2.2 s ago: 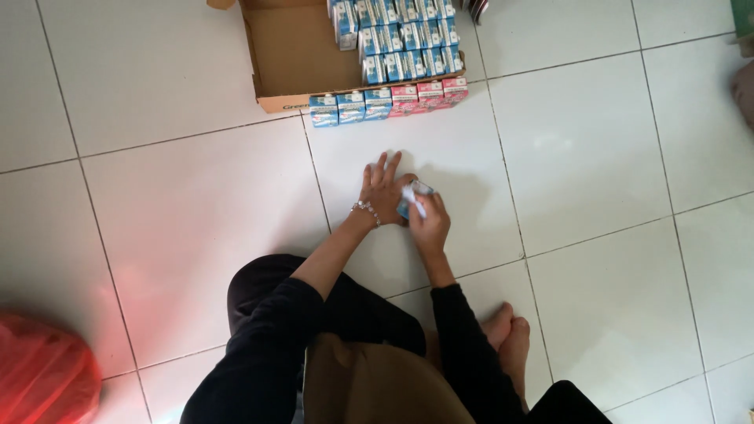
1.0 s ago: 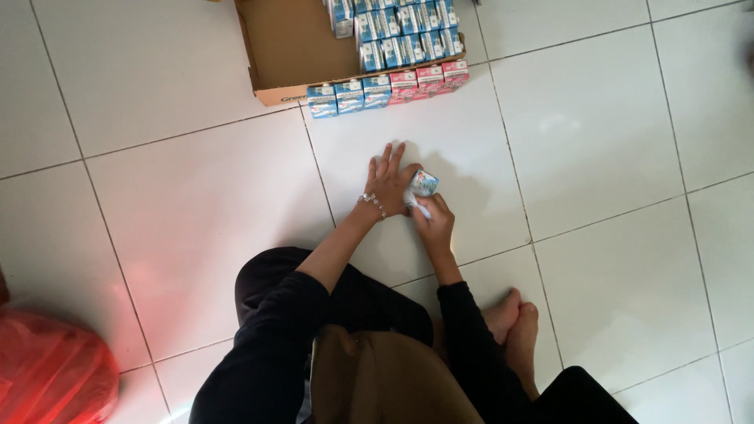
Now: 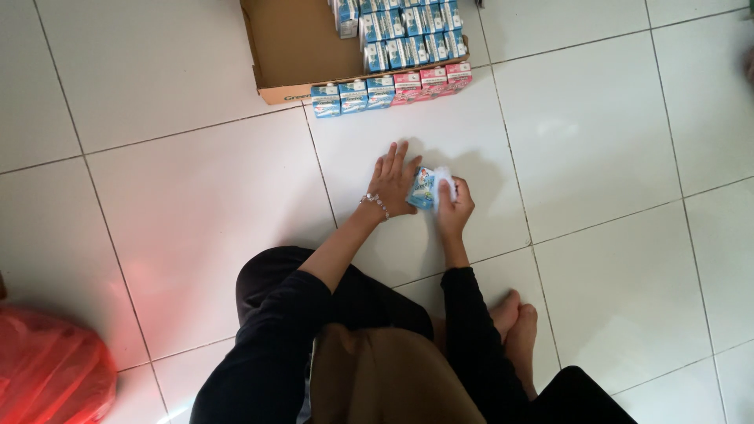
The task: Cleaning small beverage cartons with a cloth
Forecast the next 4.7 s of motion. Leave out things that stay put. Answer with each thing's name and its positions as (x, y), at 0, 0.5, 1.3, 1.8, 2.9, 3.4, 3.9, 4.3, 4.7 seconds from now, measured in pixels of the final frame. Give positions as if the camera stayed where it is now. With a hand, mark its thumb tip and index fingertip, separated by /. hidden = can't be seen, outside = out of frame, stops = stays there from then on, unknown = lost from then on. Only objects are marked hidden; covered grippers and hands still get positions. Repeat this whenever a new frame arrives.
small blue milk carton: (423, 188) (429, 187) (425, 180) (424, 185) (427, 187) (426, 193) (416, 169) stops
white cloth: (444, 185) (473, 193) (428, 187) (438, 213) (419, 196) (398, 234) (417, 223) (424, 161) (426, 194)
left hand: (415, 214)/(420, 161) (418, 210)/(431, 166) (418, 207)/(424, 163) (421, 204)/(436, 164) (415, 211)/(424, 171) (415, 218)/(426, 172) (413, 199)/(419, 145) (413, 193)/(414, 142) (410, 191)/(414, 141)
right hand: (443, 181)/(442, 179) (485, 179)/(477, 185) (423, 189)/(428, 186) (443, 204)/(444, 203) (416, 196)/(421, 206) (395, 242)/(404, 246) (413, 221)/(415, 213) (418, 157)/(419, 151) (415, 188)/(418, 185)

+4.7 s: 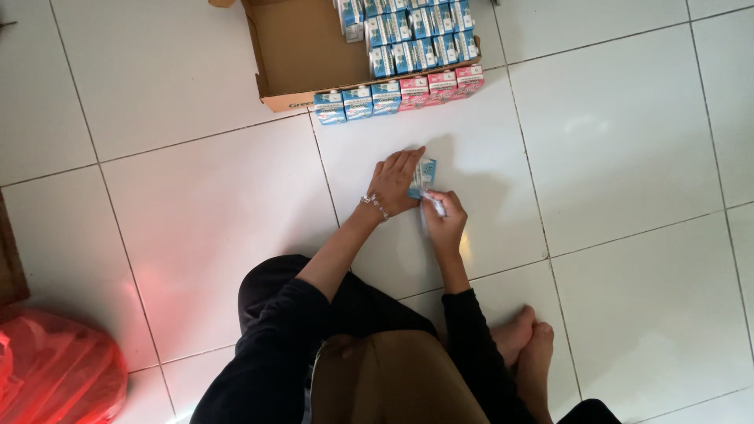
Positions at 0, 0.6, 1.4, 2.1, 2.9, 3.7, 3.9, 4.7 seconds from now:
small blue milk carton: (422, 178) (429, 190) (422, 194) (427, 190) (434, 170) (420, 201) (415, 211) (424, 232)
white cloth: (435, 205) (462, 226) (432, 194) (419, 209) (428, 187) (453, 242) (464, 248) (433, 261)
left hand: (419, 201)/(423, 150) (418, 215)/(432, 169) (424, 219)/(424, 171) (417, 212)/(426, 173) (416, 201)/(436, 156) (429, 231)/(415, 180) (429, 239)/(409, 188) (433, 257)/(422, 213)
right hand: (423, 199)/(426, 195) (474, 207)/(467, 206) (424, 178)/(432, 177) (422, 211)/(420, 201) (427, 192)/(434, 179) (435, 234)/(430, 223) (458, 240)/(443, 223) (421, 265)/(419, 246)

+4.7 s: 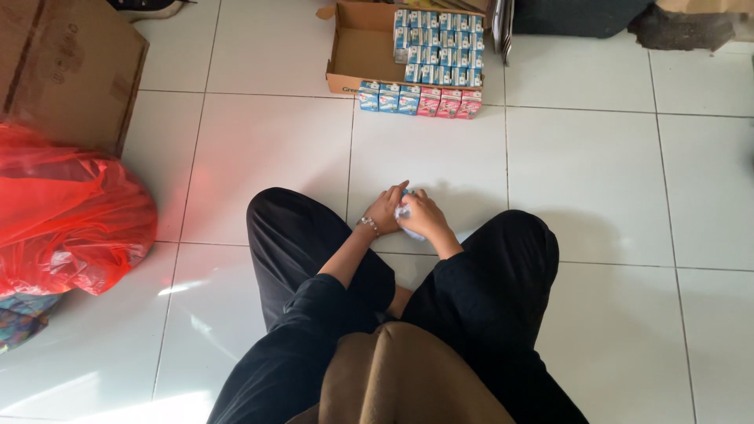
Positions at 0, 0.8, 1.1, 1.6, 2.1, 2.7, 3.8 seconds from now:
small blue milk carton: (409, 200) (408, 202) (407, 200) (405, 204) (399, 191) (404, 194) (401, 214)
white cloth: (409, 221) (409, 190) (407, 214) (417, 211) (423, 191) (417, 216) (418, 222)
left hand: (411, 224)/(411, 183) (414, 225)/(400, 185) (408, 221)/(402, 184) (406, 222)/(408, 178) (403, 211)/(395, 173) (404, 216)/(401, 178) (390, 236)/(382, 200)
right hand: (398, 221)/(401, 207) (415, 196)/(408, 187) (410, 208)/(400, 206) (410, 201)/(404, 194) (422, 182)/(420, 172) (405, 213)/(404, 204) (406, 222)/(423, 205)

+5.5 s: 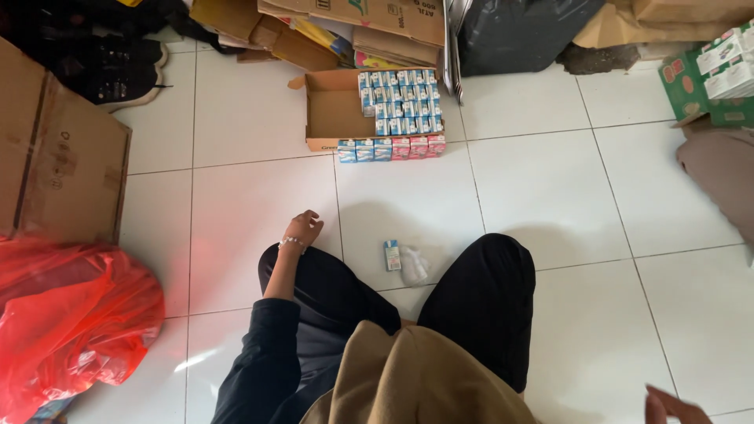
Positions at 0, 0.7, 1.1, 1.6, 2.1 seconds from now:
left hand: (321, 223)/(318, 218) (231, 382)/(230, 373) (224, 360)/(222, 347) (278, 302)/(278, 288) (263, 341)/(260, 330)
right hand: (651, 396)/(648, 388) (472, 286)/(466, 284) (485, 288)/(478, 285) (534, 323)/(528, 312) (448, 296)/(445, 291)

